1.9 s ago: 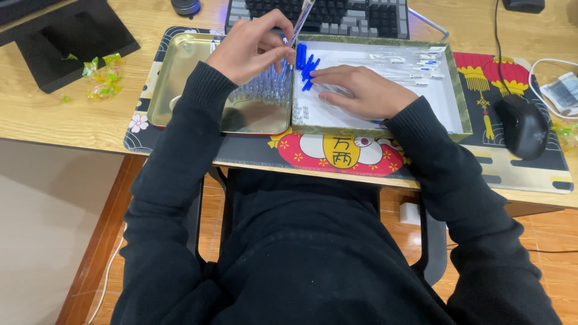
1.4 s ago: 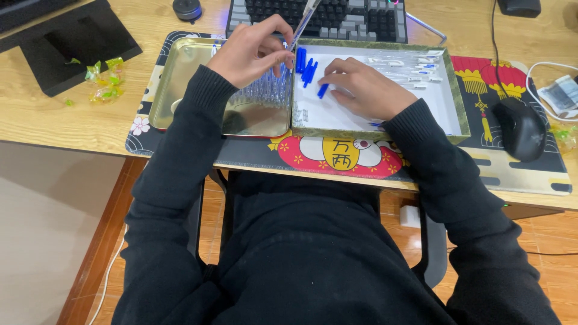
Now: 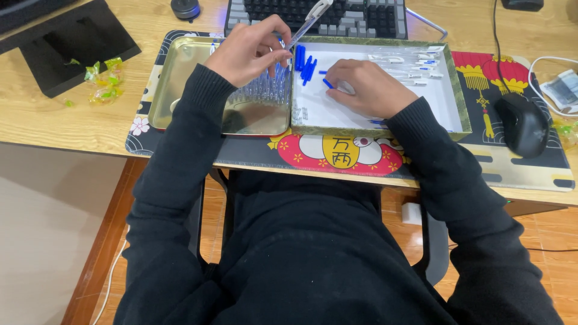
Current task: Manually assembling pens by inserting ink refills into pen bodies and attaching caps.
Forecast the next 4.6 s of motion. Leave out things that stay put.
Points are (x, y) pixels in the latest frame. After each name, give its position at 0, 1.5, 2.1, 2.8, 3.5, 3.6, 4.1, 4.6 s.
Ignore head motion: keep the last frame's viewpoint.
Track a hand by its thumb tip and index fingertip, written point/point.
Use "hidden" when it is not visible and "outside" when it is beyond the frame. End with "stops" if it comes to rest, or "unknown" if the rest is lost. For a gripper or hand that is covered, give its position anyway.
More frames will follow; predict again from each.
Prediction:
clear pen barrel with white clip: (308, 23) (313, 46) (314, 58) (311, 68) (316, 56) (315, 57) (322, 45) (321, 44)
short blue pen plunger: (330, 85) (362, 36) (361, 52) (346, 67) (355, 46) (352, 47) (364, 36) (363, 37)
left hand: (289, 56)/(286, 44) (288, 61)/(286, 48) (292, 66)/(291, 60) (297, 76)/(288, 71) (293, 72)/(289, 66) (293, 73)/(288, 65) (291, 61)/(291, 51) (289, 54)/(287, 48)
right hand: (327, 93)/(326, 83) (353, 40)/(352, 31) (350, 60)/(338, 52) (351, 69)/(317, 65) (365, 41)/(348, 40) (359, 43)/(342, 42) (370, 31)/(363, 29) (370, 27)/(370, 33)

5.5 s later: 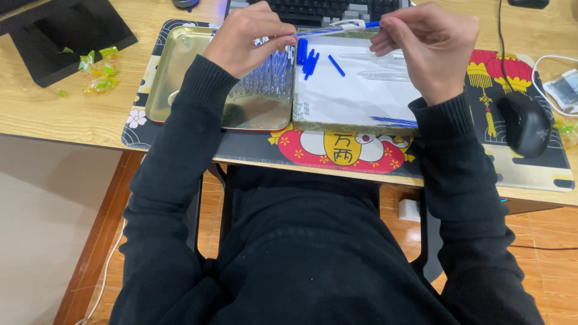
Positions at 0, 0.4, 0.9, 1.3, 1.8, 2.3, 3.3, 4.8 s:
clear pen barrel with white clip: (327, 30) (325, 31) (324, 29) (324, 31) (327, 33) (330, 44) (333, 52) (284, 7)
short blue pen plunger: (374, 24) (380, 25) (378, 27) (378, 29) (379, 33) (359, 46) (364, 55) hidden
left hand: (292, 42)/(293, 35) (291, 38)/(290, 30) (289, 36)/(287, 27) (289, 37)/(287, 27) (293, 41)/(293, 33) (299, 48)/(297, 40) (305, 54)/(308, 47) (267, 25)/(270, 30)
right hand: (381, 19)/(382, 18) (401, 4)/(398, 25) (397, 7)/(390, 30) (398, 7)/(394, 38) (394, 11)/(386, 48) (358, 37)/(362, 63) (342, 72)/(328, 48) (347, 57)/(347, 33)

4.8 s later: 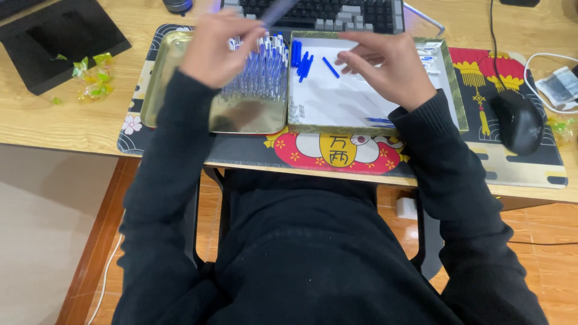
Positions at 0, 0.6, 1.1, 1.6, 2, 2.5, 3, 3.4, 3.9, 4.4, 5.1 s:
clear pen barrel with white clip: (276, 12) (229, 66) hidden hidden hidden hidden hidden hidden hidden hidden hidden
clear pen barrel with white clip: hidden hidden (388, 75) (388, 75) (388, 75) (387, 68) (383, 54) (366, 54) (336, 77) (327, 74) (325, 34)
left hand: (260, 30)/(263, 35) (240, 51)/(213, 77) (303, 195)/(281, 198) (290, 183)/(281, 184) (281, 177)/(276, 176) (260, 181)/(259, 178) (291, 198)/(291, 193) (294, 201)/(297, 195) (311, 94)/(310, 58) (293, 72)/(308, 60) (278, 49)/(284, 36)
right hand: (340, 61)/(339, 36) (356, 45)/(354, 54) (392, 28)/(391, 41) (399, 42)/(399, 49) (395, 49)/(398, 46) (388, 74)/(393, 68) (386, 62)/(390, 56) (370, 63)/(372, 54) (337, 86)/(337, 78) (331, 79)/(329, 74) (314, 120)/(305, 99)

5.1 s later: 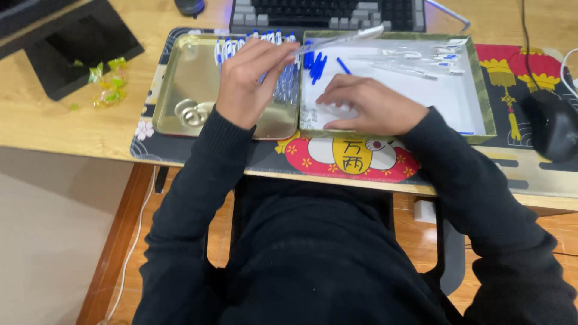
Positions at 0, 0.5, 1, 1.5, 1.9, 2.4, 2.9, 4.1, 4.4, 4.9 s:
clear pen barrel with white clip: (339, 40) (338, 47) (338, 52) (336, 55) (335, 56) (336, 57) (334, 60) (333, 43) stops
small metal spring: hidden hidden hidden hidden hidden hidden (326, 128) (363, 117) (358, 117) (373, 76)
left hand: (290, 56)/(295, 42) (292, 60)/(300, 48) (292, 60)/(300, 49) (294, 61)/(300, 49) (293, 63)/(299, 52) (293, 67)/(301, 55) (292, 70)/(300, 57) (290, 62)/(295, 49) stops
right hand: (327, 127)/(318, 105) (320, 128)/(316, 120) (321, 130)/(323, 127) (321, 134)/(315, 129) (322, 134)/(319, 133) (326, 132)/(325, 131) (327, 132)/(322, 129) (379, 108)/(373, 93) (360, 120)/(360, 115) (371, 80)/(373, 74)

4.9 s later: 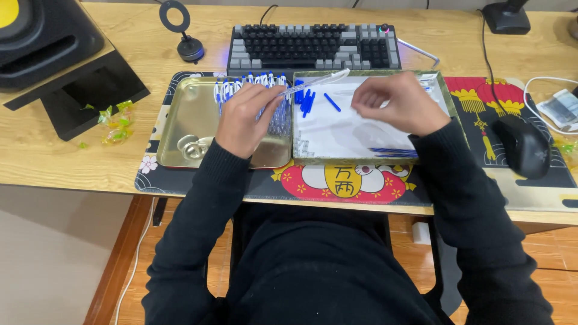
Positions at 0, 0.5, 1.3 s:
small metal spring: (354, 107) (359, 80) (355, 81)
right hand: (353, 110)/(354, 106) (363, 82)/(360, 78) (357, 89)/(352, 74)

